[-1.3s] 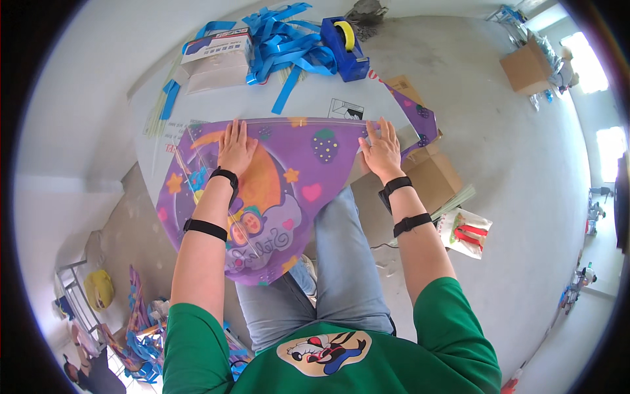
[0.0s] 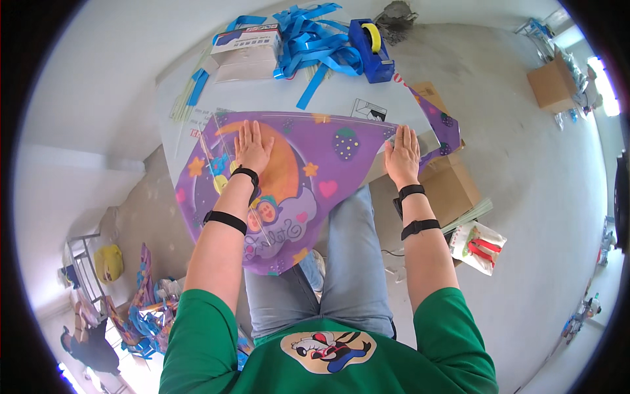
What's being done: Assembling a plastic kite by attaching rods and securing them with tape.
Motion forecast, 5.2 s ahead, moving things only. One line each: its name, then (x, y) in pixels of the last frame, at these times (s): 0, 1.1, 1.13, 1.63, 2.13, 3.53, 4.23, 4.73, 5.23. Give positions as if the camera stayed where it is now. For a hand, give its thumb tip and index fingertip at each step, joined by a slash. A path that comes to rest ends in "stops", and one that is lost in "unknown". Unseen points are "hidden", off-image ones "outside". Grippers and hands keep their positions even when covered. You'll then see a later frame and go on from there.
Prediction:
piece of clear tape: hidden (382, 58) (382, 58) (385, 69) (367, 88) (323, 118) stops
right hand: (388, 144)/(402, 128) (389, 60)/(390, 64) (390, 58)/(391, 62) (392, 72)/(393, 74) (374, 91)/(374, 92) (337, 122)/(346, 118) (335, 121)/(347, 118) (334, 121)/(343, 120) (334, 119)/(352, 117)

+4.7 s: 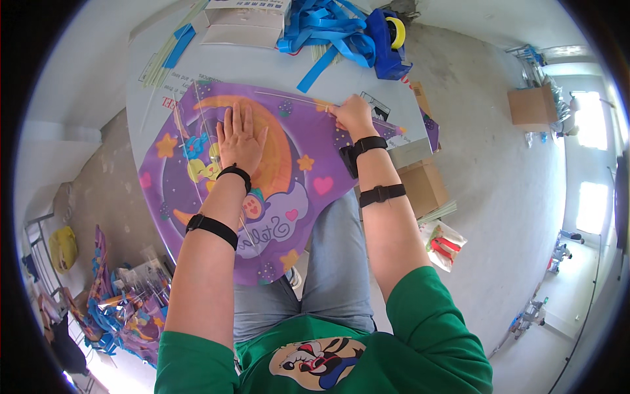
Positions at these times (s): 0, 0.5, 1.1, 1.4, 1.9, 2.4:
right hand: (331, 109)/(340, 109) (332, 107)/(349, 108) (331, 118)/(352, 111) (331, 116)/(350, 109) (401, 57)/(400, 63) (406, 63)/(406, 66)

